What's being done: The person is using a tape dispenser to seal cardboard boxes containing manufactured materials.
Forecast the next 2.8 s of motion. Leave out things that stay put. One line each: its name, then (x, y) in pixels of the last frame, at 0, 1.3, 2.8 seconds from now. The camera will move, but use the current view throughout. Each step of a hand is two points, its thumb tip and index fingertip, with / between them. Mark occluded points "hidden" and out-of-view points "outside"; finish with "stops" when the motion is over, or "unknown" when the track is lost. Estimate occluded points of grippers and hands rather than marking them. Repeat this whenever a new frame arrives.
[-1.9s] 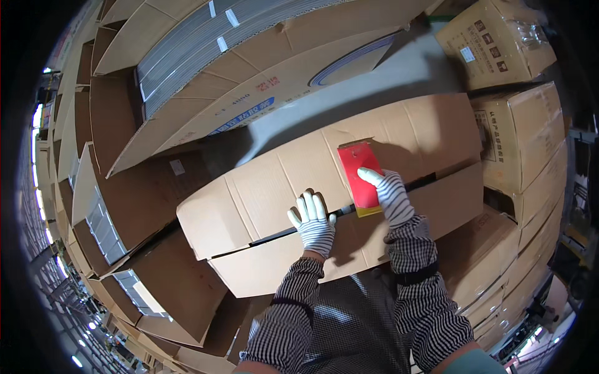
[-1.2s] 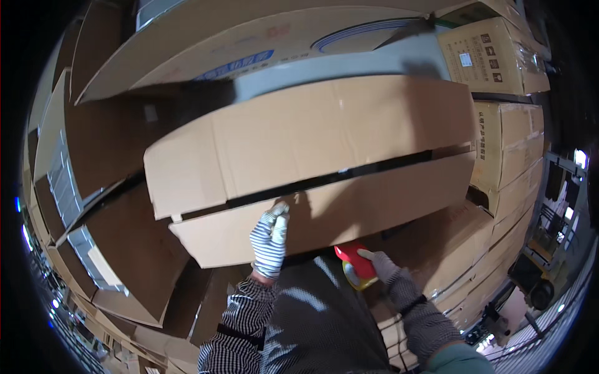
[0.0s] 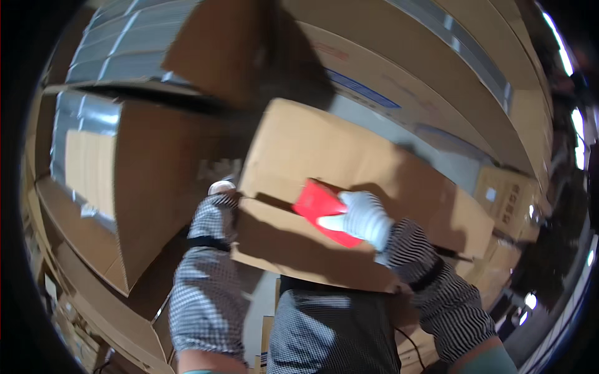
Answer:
red tape dispenser: (326, 211) (491, 285) (477, 264)
long plain-topped cardboard box: (351, 201) (450, 236) (414, 228)
left hand: (227, 182)/(227, 184) (487, 264)/(484, 269) (455, 255)/(460, 236)
right hand: (312, 226)/(335, 212) (491, 294)/(490, 286) (478, 276)/(479, 268)

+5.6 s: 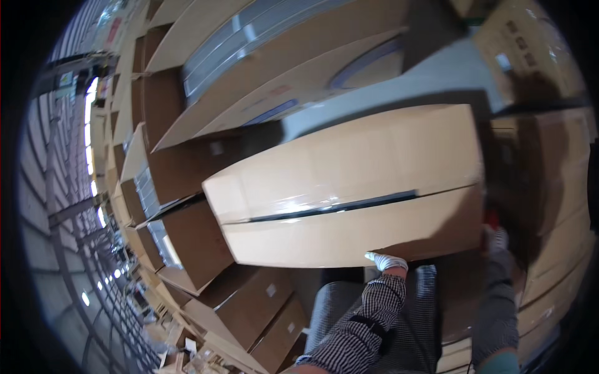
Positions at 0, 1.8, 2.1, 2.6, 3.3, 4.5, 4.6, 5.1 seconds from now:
red tape dispenser: (490, 226) (202, 168) (245, 161) (489, 123) (412, 76) (356, 196) (354, 214) (494, 143)
long plain-topped cardboard box: (351, 192) (304, 204) (463, 220) stops
left hand: (392, 250)/(377, 249) (226, 201)/(228, 197) (235, 173)/(231, 164) (473, 110)/(462, 113) (238, 162)/(238, 159) (269, 259)/(275, 255) (253, 248)/(260, 245) (219, 176)/(236, 176)
right hand: (475, 228)/(480, 229) (206, 173)/(200, 169) (240, 152)/(251, 138) (488, 121)/(497, 107) (406, 95)/(415, 80) (352, 209)/(354, 198) (346, 226)/(353, 217) (479, 136)/(491, 141)

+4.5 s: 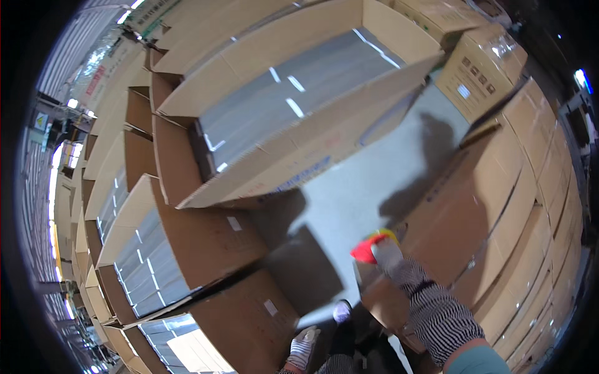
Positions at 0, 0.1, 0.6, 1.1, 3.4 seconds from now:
red tape dispenser: (372, 248) (374, 264) (462, 155) (424, 36) (386, 94)
long cardboard box of gray strips: (295, 108) (295, 108) (295, 108) (295, 108) (311, 142)
left hand: (311, 332)/(314, 328) (293, 326)/(297, 322) (270, 247)/(282, 247) (244, 169)/(262, 169) (269, 200)/(244, 182)
right hand: (372, 260)/(370, 250) (371, 277)/(374, 268) (451, 156)/(459, 155) (421, 45)/(438, 44) (399, 106)/(402, 91)

